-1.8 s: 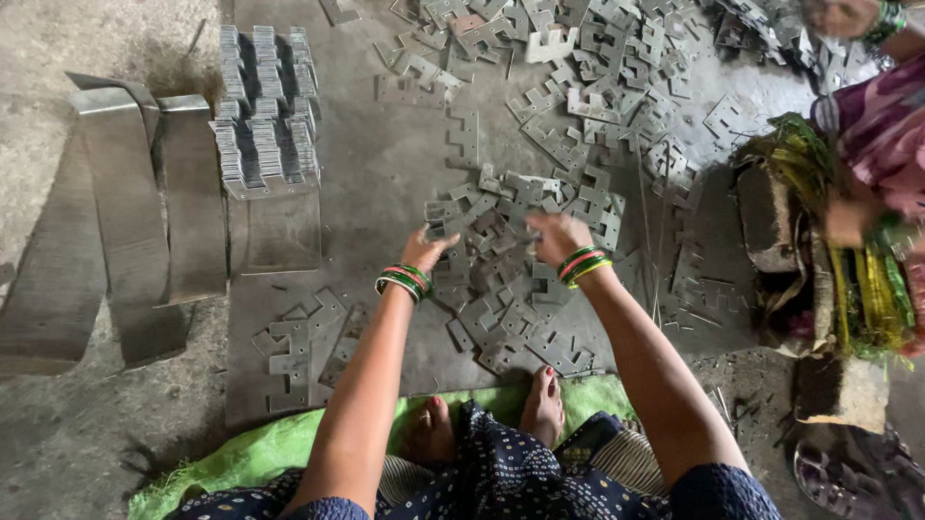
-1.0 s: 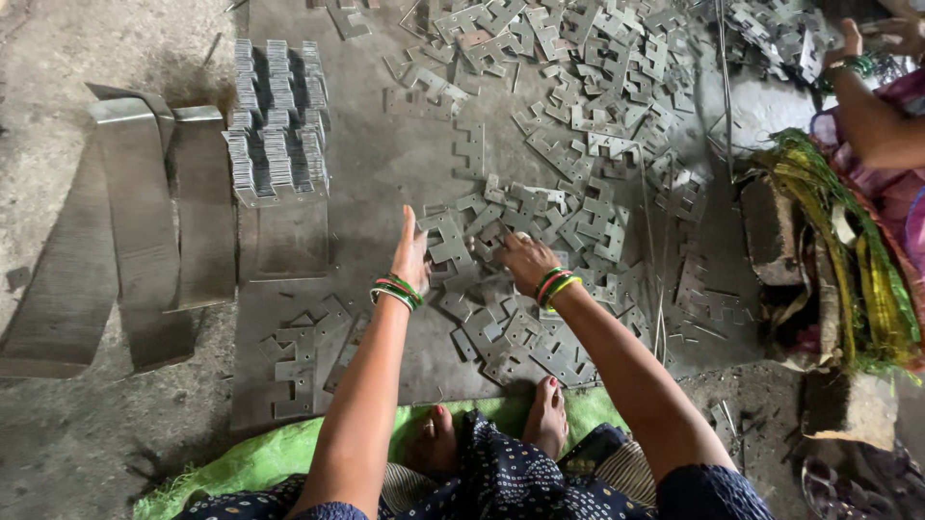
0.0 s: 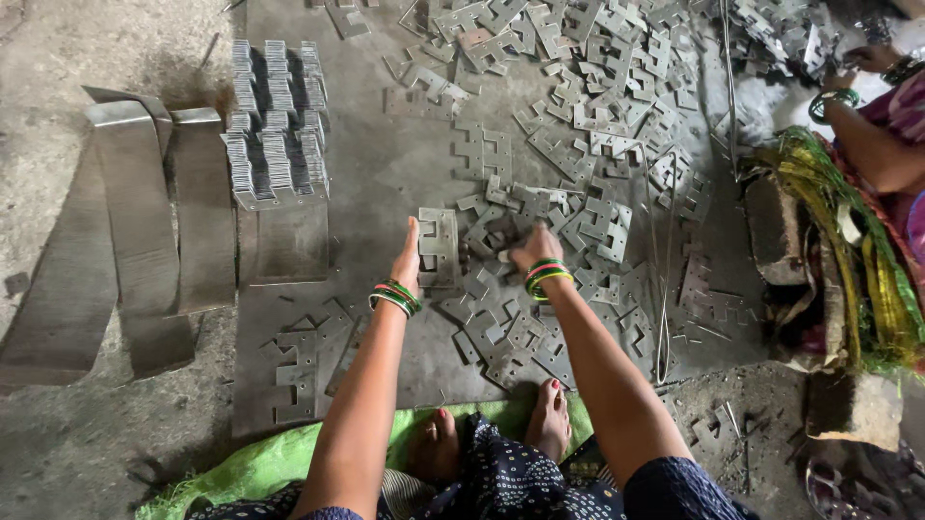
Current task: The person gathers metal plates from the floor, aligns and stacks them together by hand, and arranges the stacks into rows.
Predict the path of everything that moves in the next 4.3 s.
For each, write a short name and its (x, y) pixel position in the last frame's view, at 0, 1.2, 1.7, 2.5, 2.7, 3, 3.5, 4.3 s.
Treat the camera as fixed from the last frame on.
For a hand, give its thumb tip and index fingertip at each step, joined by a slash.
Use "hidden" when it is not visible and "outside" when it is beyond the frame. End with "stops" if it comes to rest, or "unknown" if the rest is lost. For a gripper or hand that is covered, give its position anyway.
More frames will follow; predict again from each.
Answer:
small stack of notched metal plates: (438, 248) (427, 234) (405, 214) (403, 220) (419, 221) (425, 223) (424, 230) (428, 257)
left hand: (410, 223)/(416, 227) (419, 218)/(417, 206) (358, 188)/(401, 184) (337, 198)/(422, 196) (359, 190)/(439, 198) (375, 186)/(434, 202) (377, 193)/(433, 209) (401, 219)/(440, 234)
right hand: (514, 251)/(534, 233) (563, 193)/(563, 190) (433, 392)/(412, 369) (508, 321)/(492, 318) (522, 342)/(493, 319) (474, 322)/(481, 302) (471, 324)/(475, 300) (514, 287)/(513, 276)

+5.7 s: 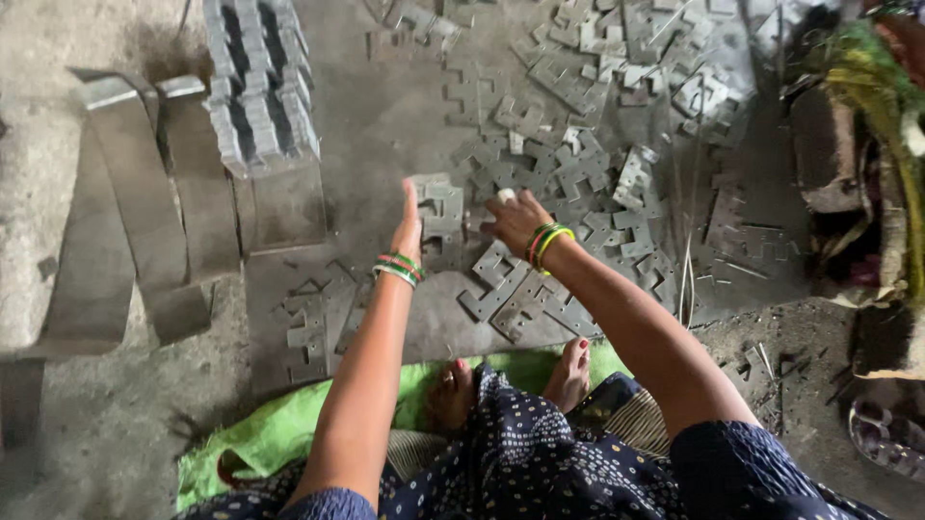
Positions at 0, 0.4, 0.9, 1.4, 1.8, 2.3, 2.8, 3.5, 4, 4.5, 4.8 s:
small stack of notched metal plates: (439, 222) (446, 229) (448, 227) (462, 240) (453, 232) (483, 236) (462, 223) (465, 224) (476, 225) (470, 224) (470, 233)
left hand: (404, 188)/(412, 198) (408, 189)/(459, 206) (418, 192)/(459, 207) (425, 189)/(455, 193) (413, 187)/(444, 189) (441, 187)/(453, 193) (427, 185)/(470, 187) (435, 184)/(464, 190) (445, 178)/(481, 195) (438, 181)/(463, 187) (452, 194)/(462, 192)
right hand: (503, 232)/(488, 231) (535, 239)/(508, 227) (549, 261)/(535, 249) (516, 302)/(498, 287) (547, 234)/(551, 225) (574, 247)/(586, 232) (530, 190)/(548, 171) (542, 191)/(554, 168) (599, 220)/(602, 221) (606, 197)/(597, 163) (592, 212)/(583, 177)

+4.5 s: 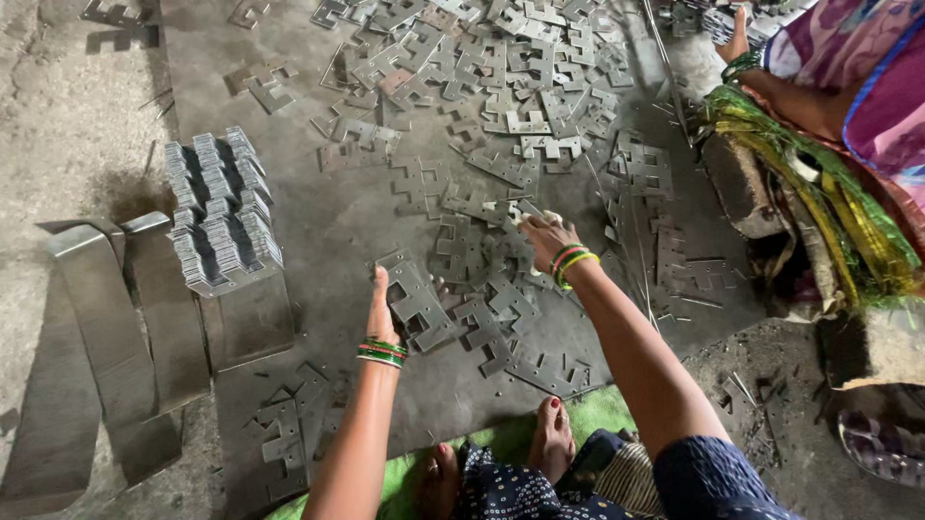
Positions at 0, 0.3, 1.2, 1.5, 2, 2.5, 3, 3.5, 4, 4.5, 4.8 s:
small stack of notched metal plates: (416, 302) (420, 310) (425, 309) (426, 310) (437, 313) (429, 304) (421, 299) (419, 290) (397, 322) (357, 322) (355, 328)
left hand: (377, 269)/(405, 270) (395, 278)/(407, 274) (412, 274)/(430, 279) (413, 274)/(421, 270) (427, 289)/(439, 288) (418, 288)/(425, 282) (411, 288)/(415, 277) (404, 269)/(416, 263) (382, 336)/(384, 320) (279, 293)/(318, 273) (312, 314)/(291, 307)
right hand: (539, 253)/(524, 225) (531, 268)/(517, 239) (532, 281)/(517, 255) (517, 271)/(500, 259) (522, 263)/(509, 247) (493, 257)/(479, 248) (482, 259)/(466, 244) (459, 263)/(466, 252) (400, 340)/(399, 283) (370, 348)/(369, 289) (378, 338)/(365, 303)

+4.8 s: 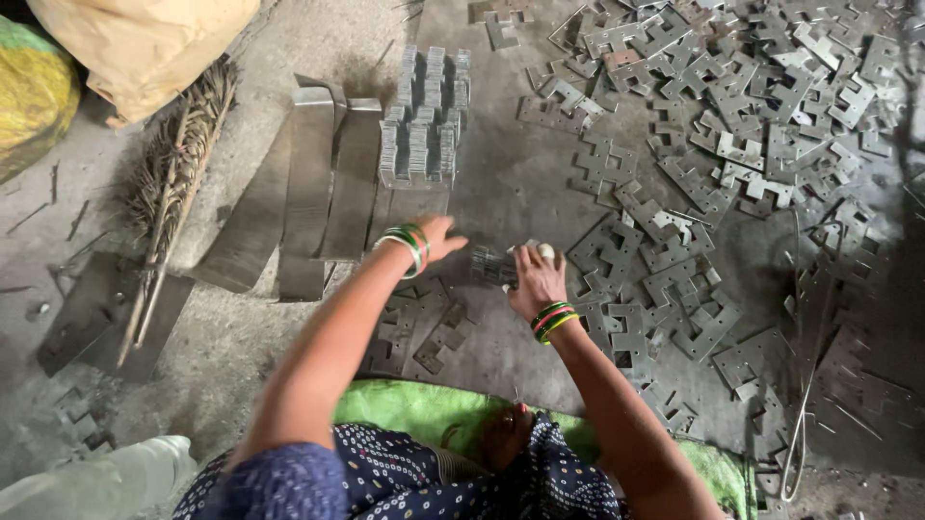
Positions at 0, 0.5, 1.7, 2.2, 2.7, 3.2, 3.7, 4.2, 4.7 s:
small stack of notched metal plates: (496, 269) (486, 242) (481, 313) (490, 328) (492, 330) (542, 266) (557, 294) (539, 303) (555, 327)
bent sheet metal tray: (410, 211) (410, 211) (410, 211) (410, 211) (410, 211) (410, 211) (411, 225) (412, 239) (413, 255)
loose bunch of notched metal plates: (393, 329) (393, 329) (396, 315) (407, 323) (425, 304) (461, 277) (317, 339) hidden hidden
dark notched metal plate: (444, 337) (444, 337) (444, 337) (458, 359) (460, 364) hidden hidden hidden hidden
left hand: (464, 242)/(449, 230) (409, 272)/(412, 264) (409, 308)/(410, 278) (417, 331)/(409, 284) (420, 313)/(407, 272) (467, 275)/(456, 258) (296, 326)/(267, 288) outside (430, 277)/(433, 275)
right hand: (510, 287)/(514, 252) (487, 268)/(510, 248) (480, 334)/(466, 315) (484, 363)/(473, 333) (485, 368)/(480, 335) (529, 272)/(540, 260) (554, 310)/(563, 294) (534, 321)/(543, 298) (544, 336)/(552, 318)

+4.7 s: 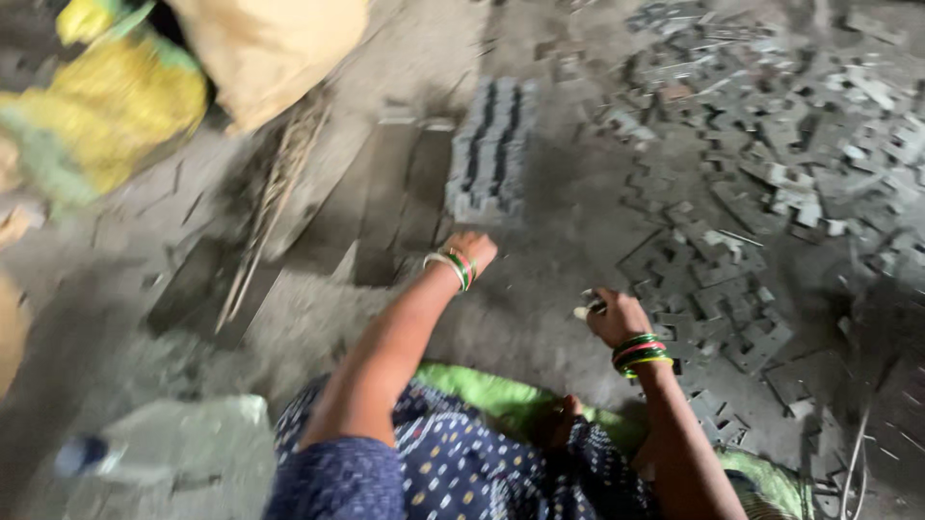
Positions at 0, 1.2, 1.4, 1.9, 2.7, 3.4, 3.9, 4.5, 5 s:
small stack of notched metal plates: (594, 302) (493, 292) (475, 290) (474, 269) hidden hidden hidden hidden hidden
long row of upright metal plates: (491, 150) (483, 210) (479, 213) (480, 200) (482, 223) (490, 231) (495, 221) stops
bent sheet metal tray: (465, 237) (473, 337) (465, 331) (469, 312) (478, 317) stops
left hand: (481, 255)/(482, 254) (467, 337)/(456, 314) (443, 312)/(426, 268) (445, 280)/(425, 232) (431, 194)/(452, 207) (457, 160)/(458, 185) (499, 171)/(531, 187) (599, 284)/(596, 297) (633, 303)/(619, 305)
right hand: (583, 309)/(592, 294) (500, 321)/(529, 270) (483, 312)/(514, 253) (476, 278)/(516, 237) (496, 227)/(519, 210) (514, 183)/(530, 172) (700, 258)/(713, 253) (657, 337)/(684, 322) (696, 350)/(730, 340)

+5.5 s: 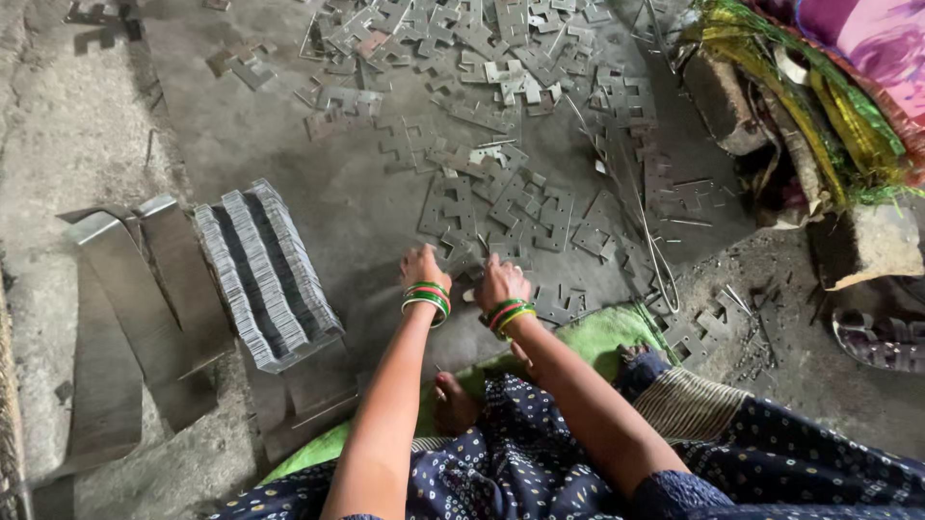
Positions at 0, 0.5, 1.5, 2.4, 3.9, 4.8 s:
thin stack of notched metal plates: (429, 263) (440, 260) (494, 239) (472, 261) (501, 241) (481, 247)
left hand: (444, 276)/(434, 253) (461, 274)/(428, 243) (499, 241)/(504, 228) (484, 259)/(478, 251) (472, 219)/(507, 224) (450, 226)/(492, 233)
right hand: (479, 288)/(496, 266) (526, 256)/(536, 244) (559, 259)/(574, 253) (562, 274)/(566, 264) (596, 211)/(616, 207) (543, 215)/(567, 191)

